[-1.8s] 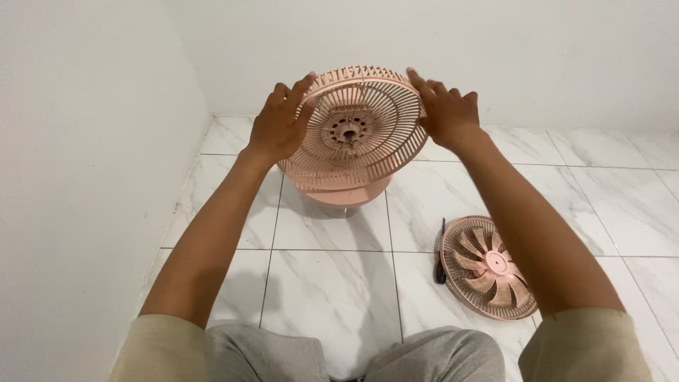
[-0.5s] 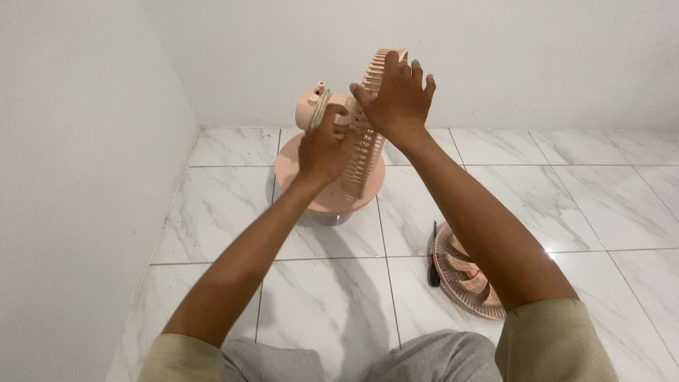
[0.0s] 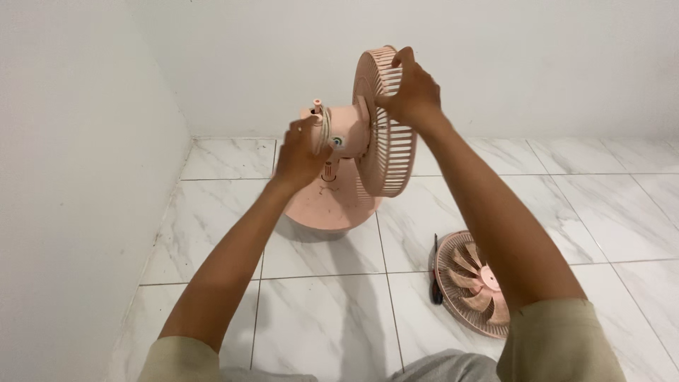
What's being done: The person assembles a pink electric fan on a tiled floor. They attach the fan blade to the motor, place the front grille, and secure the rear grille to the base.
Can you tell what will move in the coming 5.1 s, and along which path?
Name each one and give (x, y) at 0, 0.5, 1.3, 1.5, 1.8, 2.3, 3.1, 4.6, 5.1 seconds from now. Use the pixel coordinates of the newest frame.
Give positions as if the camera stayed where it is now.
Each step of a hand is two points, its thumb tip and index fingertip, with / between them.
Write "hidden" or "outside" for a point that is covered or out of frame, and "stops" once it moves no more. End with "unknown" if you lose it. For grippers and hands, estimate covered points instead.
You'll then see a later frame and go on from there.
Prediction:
pink fan motor head with rear grille: (364, 127) (364, 121) (348, 101) (344, 98) (321, 103) (318, 104) (301, 114) (412, 125) (474, 165)
left hand: (333, 147)/(316, 115) (332, 153)/(311, 117) (325, 139)/(299, 117) (328, 144)/(303, 118) (347, 162)/(335, 139) (285, 112)/(241, 78) (273, 121)/(244, 112) (399, 132)/(371, 104) (477, 165)/(465, 136)
right hand: (378, 102)/(397, 67) (392, 101)/(396, 55) (313, 137)/(328, 114) (315, 131)/(331, 112) (326, 129)/(346, 111) (331, 133)/(351, 106) (339, 136)/(356, 106) (447, 178)/(473, 152) (483, 219)/(510, 199)

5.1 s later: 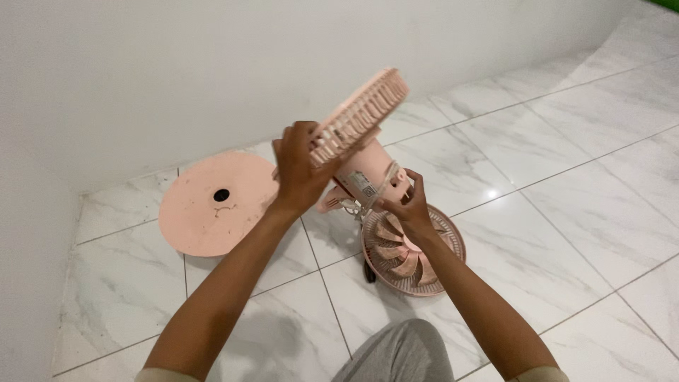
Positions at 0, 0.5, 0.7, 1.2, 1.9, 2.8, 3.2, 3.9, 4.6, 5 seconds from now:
pink fan motor head with rear grille: (355, 149) (396, 183) (407, 191) (419, 188) (419, 192) (409, 189) stops
left hand: (342, 156)/(320, 131) (397, 187)/(396, 156) (414, 192)/(418, 163) (426, 187)/(437, 164) (422, 181)/(434, 156) (374, 215)/(369, 176) (300, 211)/(286, 177) (189, 240)/(163, 218) (165, 225)/(136, 222) (169, 230)/(176, 239)
right hand: (378, 200)/(400, 171) (395, 227)/(416, 199) (400, 232)/(419, 208) (402, 228)/(424, 211) (406, 223)/(422, 213) (399, 227)/(422, 202) (348, 226)/(372, 193) (282, 234)/(295, 197) (268, 198)/(286, 190) (268, 196)/(272, 203)

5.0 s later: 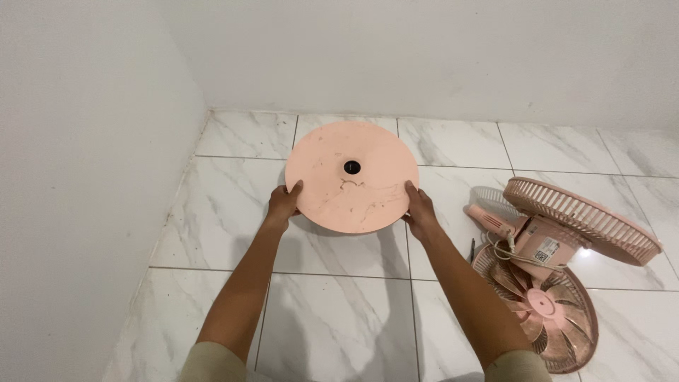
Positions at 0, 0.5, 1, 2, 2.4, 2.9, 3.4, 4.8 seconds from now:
round pink fan base: (352, 176) (364, 180) (401, 193) (396, 225) (385, 186) (359, 170) (356, 174) (360, 191)
left hand: (301, 181)/(300, 190) (302, 187)/(298, 186) (320, 206)/(308, 183) (294, 237)/(301, 223) (289, 197)/(306, 197) (290, 175)/(302, 178) (294, 176)/(302, 179) (308, 198)/(307, 199)
right hand: (408, 183)/(403, 189) (433, 185)/(419, 187) (494, 206)/(473, 201) (503, 216)/(478, 214) (480, 184)/(467, 184) (421, 165)/(418, 172) (411, 172)/(408, 180) (414, 198)/(416, 198)

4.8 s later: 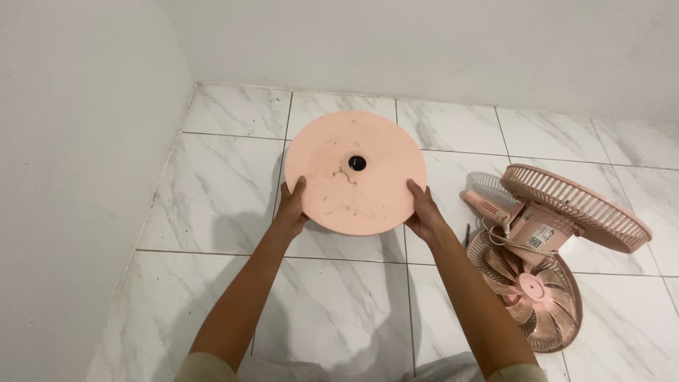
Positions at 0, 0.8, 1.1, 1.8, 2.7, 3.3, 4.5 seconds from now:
pink fan motor head with rear grille: (552, 221) (552, 221) (552, 221) (552, 221) (552, 221) (558, 228) (604, 219)
round pink fan base: (355, 172) (363, 196) stops
left hand: (303, 177)/(301, 178) (344, 226)/(332, 197) (344, 227)/(332, 198) (478, 249)/(481, 213) (517, 260)/(525, 226) (491, 224)/(510, 209) (522, 222)/(546, 202)
right hand: (410, 181)/(411, 181) (381, 232)/(389, 200) (382, 233)/(389, 202) (541, 271)/(567, 240) (583, 288)/(616, 276) (551, 259)/(570, 250) (579, 277)/(618, 248)

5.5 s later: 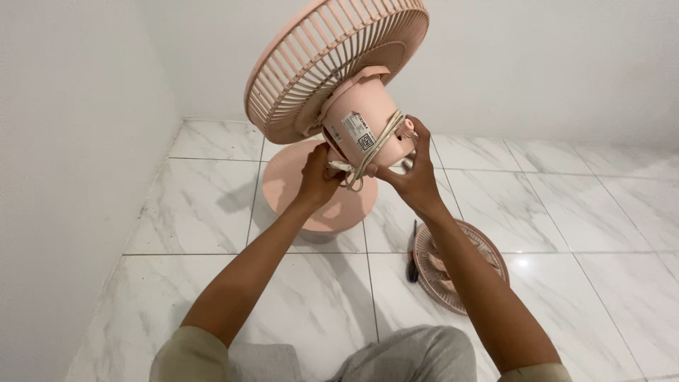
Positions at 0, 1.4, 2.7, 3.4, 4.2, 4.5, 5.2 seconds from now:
pink fan motor head with rear grille: (345, 95) (302, 107) (302, 107) (301, 106) (294, 110) (302, 106) (319, 97)
left hand: (347, 172)/(335, 146) (334, 167)/(322, 147) (336, 161)/(319, 141) (330, 162)/(312, 142) (332, 166)/(317, 150) (333, 161)/(324, 148) (332, 166)/(332, 151)
right hand: (370, 169)/(408, 116) (335, 152)/(347, 102) (339, 148)/(347, 96) (332, 151)/(346, 99) (334, 154)/(343, 101) (334, 155)/(349, 102) (315, 150)/(354, 106)

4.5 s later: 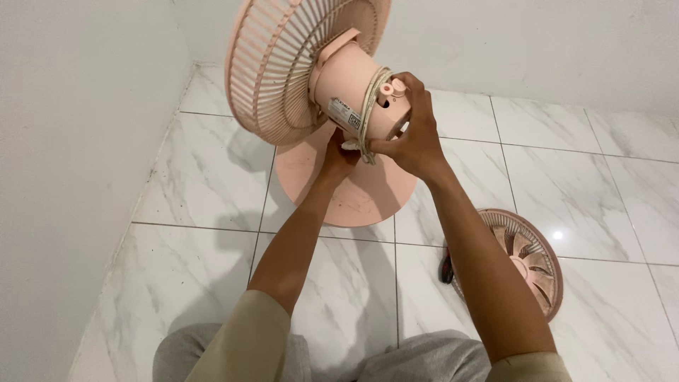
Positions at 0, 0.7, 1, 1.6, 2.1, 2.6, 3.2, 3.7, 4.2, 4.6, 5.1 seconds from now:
pink fan motor head with rear grille: (331, 72) (355, 61) (357, 57) (362, 48) (380, 54) (386, 64) (413, 103) (425, 126) (421, 148) (379, 155) (357, 158)
left hand: (365, 143)/(355, 124) (363, 148)/(366, 128) (342, 146)/(334, 120) (385, 99)/(338, 64) (369, 97)/(345, 58) (354, 92)/(336, 62) (356, 119)/(333, 75) (438, 141)/(412, 81) (405, 127)/(402, 81) (350, 115)/(358, 76) (307, 92)/(323, 52)
right hand: (368, 146)/(397, 75) (344, 139)/(404, 82) (349, 135)/(406, 75) (352, 143)/(391, 84) (416, 88)/(455, 53) (489, 44)/(501, 28) (474, 112)/(495, 100) (421, 154)/(436, 140) (367, 178)/(372, 151) (510, 120)/(527, 93) (452, 151)/(459, 123)

